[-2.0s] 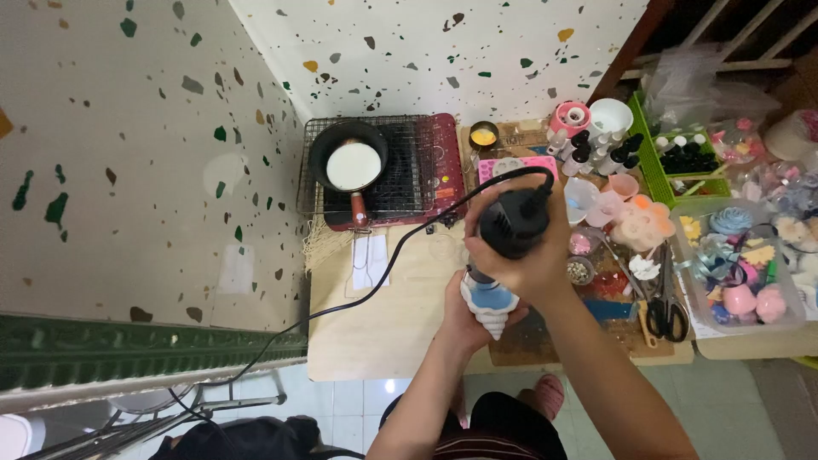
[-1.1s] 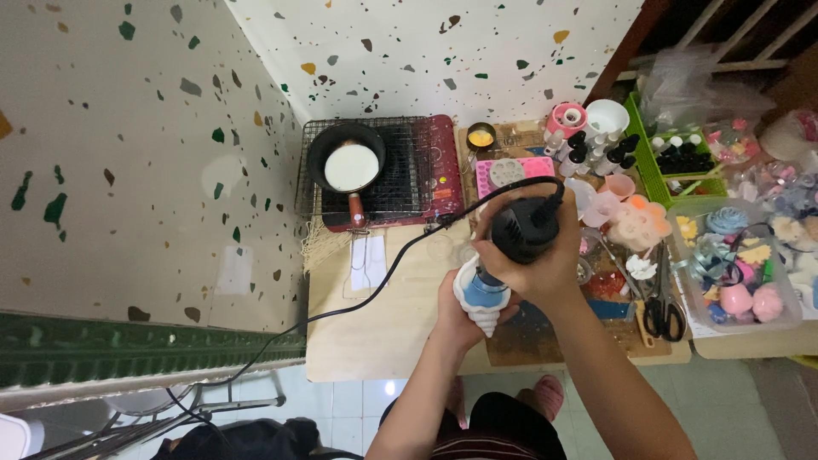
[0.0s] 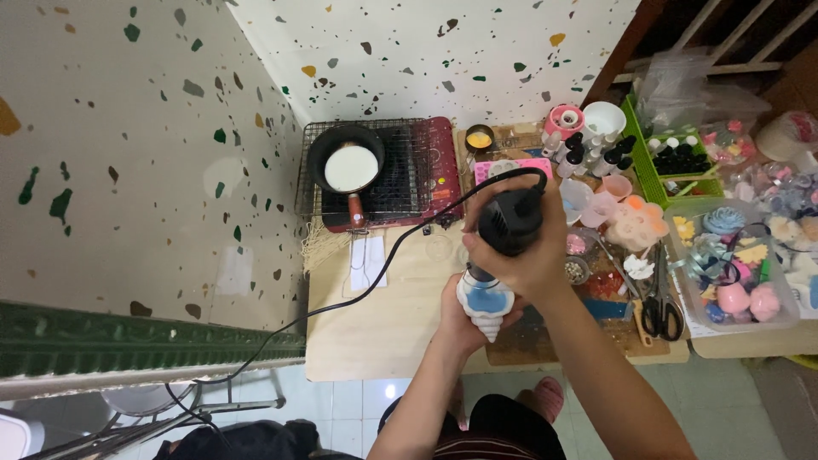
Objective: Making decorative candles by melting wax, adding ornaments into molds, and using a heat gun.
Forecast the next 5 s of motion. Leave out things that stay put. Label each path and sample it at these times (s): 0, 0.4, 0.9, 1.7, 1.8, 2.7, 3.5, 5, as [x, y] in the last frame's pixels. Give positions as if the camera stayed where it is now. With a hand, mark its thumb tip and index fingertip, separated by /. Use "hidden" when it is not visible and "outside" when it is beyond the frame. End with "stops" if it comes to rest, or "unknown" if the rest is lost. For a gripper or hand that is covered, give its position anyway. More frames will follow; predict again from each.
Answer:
black corded heat gun: [507, 226] [514, 230] [512, 221] [508, 218] [510, 222] [498, 232] [510, 222] [577, 301]
white conch-shaped dish with blue wax: [487, 303] [482, 299] [487, 302] [484, 301] [483, 301] [484, 302] [482, 300] [478, 286]
left hand: [470, 269]/[507, 271] [464, 268]/[503, 265] [469, 270]/[512, 273] [466, 269]/[509, 273] [465, 270]/[506, 272] [463, 263]/[501, 264] [464, 270]/[504, 273] [457, 266]/[483, 263]
right hand: [465, 237]/[503, 189] [474, 240]/[508, 195] [473, 229]/[512, 178] [466, 227]/[504, 183] [468, 229]/[507, 185] [458, 246]/[492, 195] [471, 231]/[510, 183] [546, 292]/[582, 257]

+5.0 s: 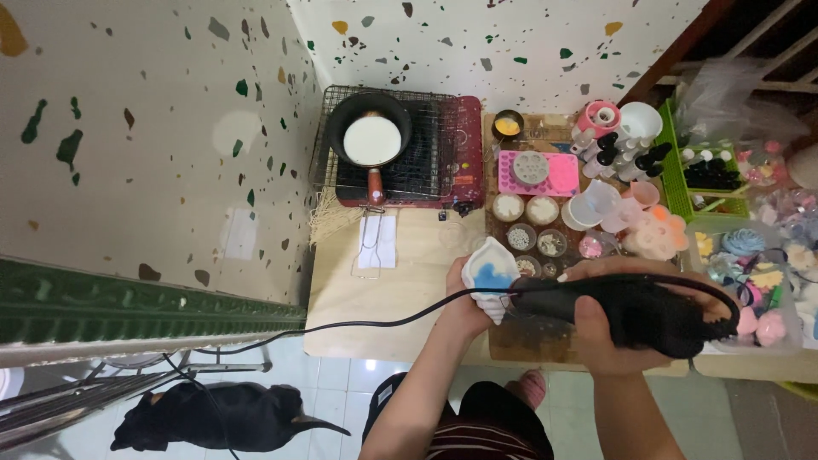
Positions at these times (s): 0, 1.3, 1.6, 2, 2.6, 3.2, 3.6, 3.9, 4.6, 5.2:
black corded heat gun: [616, 310] [593, 298] [585, 295] [583, 292] [598, 293] [596, 293] [597, 294] [596, 291] [591, 299] [592, 299]
left hand: [472, 255]/[499, 255] [479, 253]/[505, 253] [479, 254]/[504, 253] [482, 255]/[509, 254] [475, 257]/[500, 255] [476, 258]/[499, 260] [476, 263]/[493, 273] [479, 262]/[499, 263] [475, 263]/[501, 262] [476, 262]/[498, 269]
right hand: [584, 296]/[629, 265] [554, 277]/[626, 249] [545, 277]/[590, 250] [541, 275]/[567, 259] [554, 279]/[587, 261] [552, 277]/[622, 252] [555, 277]/[622, 261] [550, 278]/[606, 246] [548, 287]/[614, 258] [545, 284]/[610, 256]

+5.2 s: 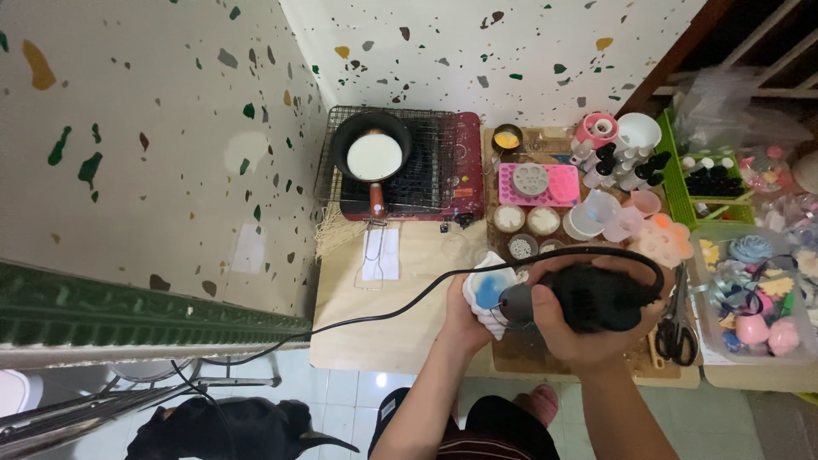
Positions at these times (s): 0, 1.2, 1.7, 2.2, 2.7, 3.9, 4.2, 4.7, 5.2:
black corded heat gun: [582, 300] [577, 300] [585, 302] [544, 245] [549, 221] [552, 218] [548, 220] stops
left hand: [475, 269]/[496, 276] [477, 267]/[506, 269] [476, 269]/[501, 271] [480, 271]/[513, 268] stops
right hand: [536, 287]/[596, 258] [534, 288]/[594, 261] [541, 293]/[602, 263] [501, 241]/[560, 208] [512, 212]/[563, 180] [514, 206]/[565, 183] [511, 211]/[561, 189] [508, 209]/[558, 190] [503, 211]/[557, 188]

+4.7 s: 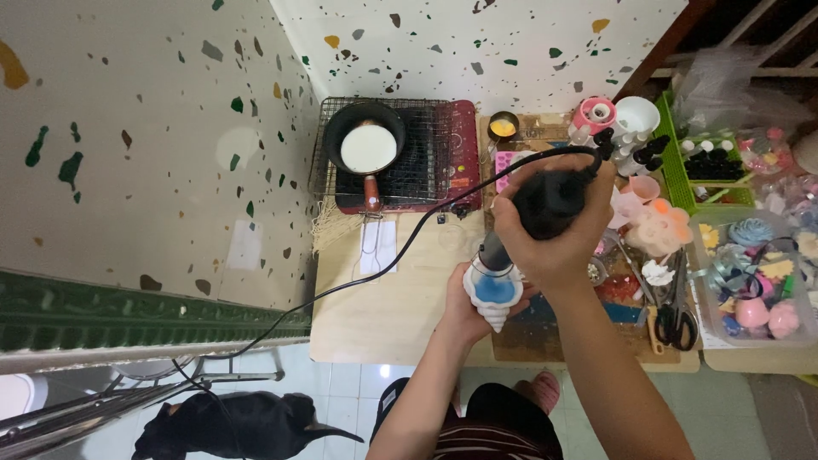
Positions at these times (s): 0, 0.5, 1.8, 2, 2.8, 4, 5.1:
black corded heat gun: [542, 208] [538, 209] [386, 314] [386, 300] stops
white conch-shaped dish with blue wax: [493, 291] [493, 291] [502, 328] [488, 334] [479, 283] [499, 246] [497, 249]
small white seashell ornament: hidden hidden hidden hidden hidden [531, 249] [510, 253]
left hand: [475, 260]/[517, 261] [473, 260]/[515, 259] [486, 304]/[521, 312] [472, 310]/[509, 319] [465, 256]/[500, 259] [476, 220]/[519, 218] [476, 225]/[517, 224]
right hand: [500, 197]/[550, 176] [494, 200]/[549, 174] [350, 368]/[344, 370] [354, 354]/[354, 358] [521, 275]/[527, 275] [537, 258]/[540, 246] [554, 240]/[553, 232]

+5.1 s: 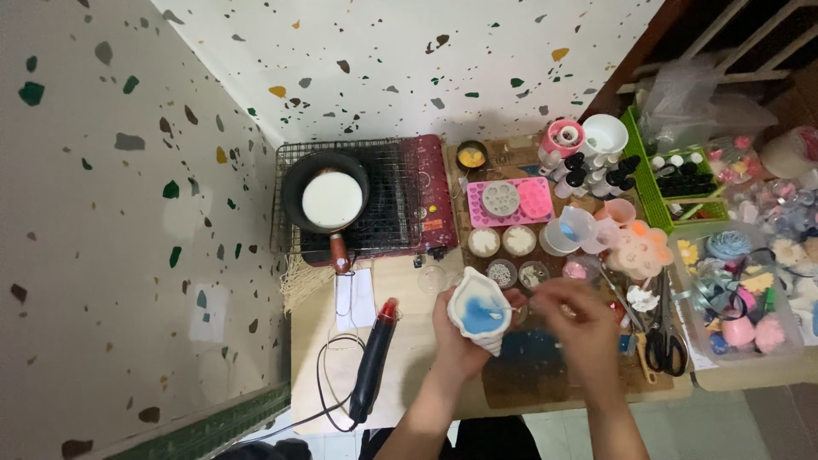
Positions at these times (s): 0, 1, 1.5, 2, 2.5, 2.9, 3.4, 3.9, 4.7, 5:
white conch-shaped dish with blue wax: [481, 312] [485, 305] [494, 307] [497, 308] [470, 309] [468, 310] [474, 310] stops
small white seashell ornament: [495, 314] [501, 309] [514, 313] [518, 317] [484, 313] [482, 316] [490, 315] stops
small white seashell ornament: hidden hidden [486, 320] [491, 318] [458, 314] [455, 315] [462, 313] stops
left hand: [455, 286]/[498, 283] [458, 283]/[500, 276] [464, 291]/[515, 282] [468, 291]/[524, 286] [444, 287]/[487, 278] [444, 289]/[485, 281] [450, 288]/[492, 279] [453, 289]/[498, 280] stops
right hand: [540, 301]/[537, 291] [525, 345]/[532, 334] [486, 337]/[487, 320] [498, 343]/[495, 317] [556, 302]/[558, 296] [530, 276]/[533, 270] [530, 278]/[540, 277] [525, 273]/[531, 268] [534, 283]/[538, 275] [520, 277]/[521, 269]

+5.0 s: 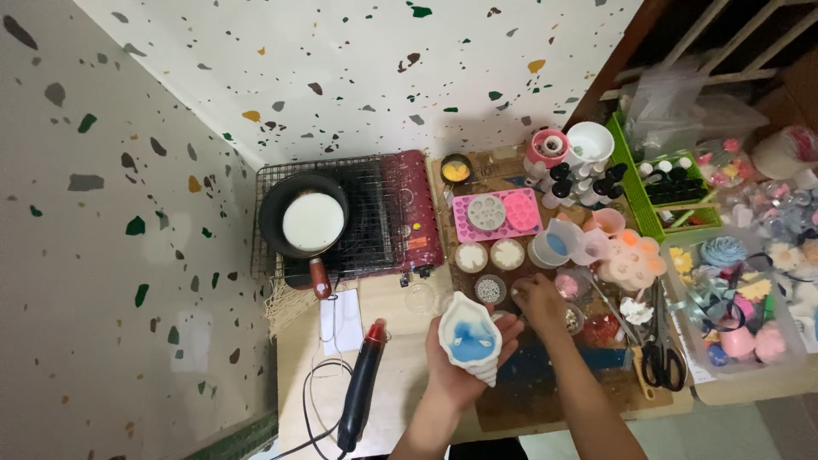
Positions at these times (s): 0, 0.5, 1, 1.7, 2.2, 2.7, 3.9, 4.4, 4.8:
white conch-shaped dish with blue wax: [470, 337] [465, 330] [492, 339] [492, 341] [476, 342] [479, 349] [514, 365] [520, 370] [522, 373]
small white seashell ornament: [486, 342] [481, 334] [510, 345] [514, 350] [491, 346] [497, 355] [531, 378] [541, 384] [542, 387]
small white seashell ornament: [458, 341] [453, 335] [482, 350] [483, 352] [463, 349] [466, 355] [501, 366] [509, 371] [511, 373]
small round white seashell: hidden [551, 321] [491, 369] [490, 369] [471, 360] [473, 366] [504, 380] [514, 386] [514, 389]
left hand: [442, 314]/[490, 304] [439, 306]/[479, 300] [460, 317]/[508, 305] [460, 322]/[512, 313] [447, 319]/[490, 308] [450, 324]/[497, 317] [491, 331]/[540, 336] [499, 337]/[531, 337] [499, 338]/[532, 340]
right hand: [515, 294]/[516, 286] [552, 332]/[557, 316] [497, 379]/[497, 361] [495, 398]/[491, 371] [589, 361]/[589, 352] [560, 319]/[568, 310] [580, 322]/[579, 314] [540, 367]/[542, 361] [539, 370]/[545, 345]

